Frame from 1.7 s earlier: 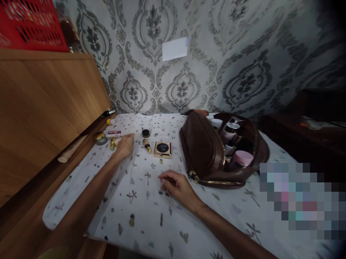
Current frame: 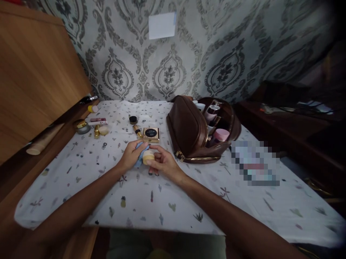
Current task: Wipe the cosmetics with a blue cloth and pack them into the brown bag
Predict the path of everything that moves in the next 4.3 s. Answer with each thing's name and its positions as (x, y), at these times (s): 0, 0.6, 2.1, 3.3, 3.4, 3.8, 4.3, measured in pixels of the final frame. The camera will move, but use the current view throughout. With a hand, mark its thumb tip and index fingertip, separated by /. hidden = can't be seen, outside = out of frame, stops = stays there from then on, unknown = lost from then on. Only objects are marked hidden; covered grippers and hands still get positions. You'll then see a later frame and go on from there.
blue cloth: (141, 155) (149, 155) (147, 157) (127, 138) (127, 131) (139, 131) (153, 145)
small cream-colored jar: (148, 157) (154, 149) (155, 151) hidden hidden hidden (148, 128)
small gold-capped cosmetic bottle: (138, 132) (138, 132) (138, 132) (138, 132) (138, 132) (145, 136) (158, 144)
left hand: (150, 142)/(146, 150) (155, 150)/(155, 146) (152, 149)/(155, 147) (131, 138)/(132, 134) (134, 137)/(135, 132) (138, 135)/(143, 134) (162, 141)/(158, 144)
right hand: (145, 161)/(146, 148) (149, 159)/(152, 147) (152, 156)/(155, 148) (155, 149)/(150, 157) (156, 149)/(151, 157) (154, 149)/(152, 159) (156, 155)/(155, 145)

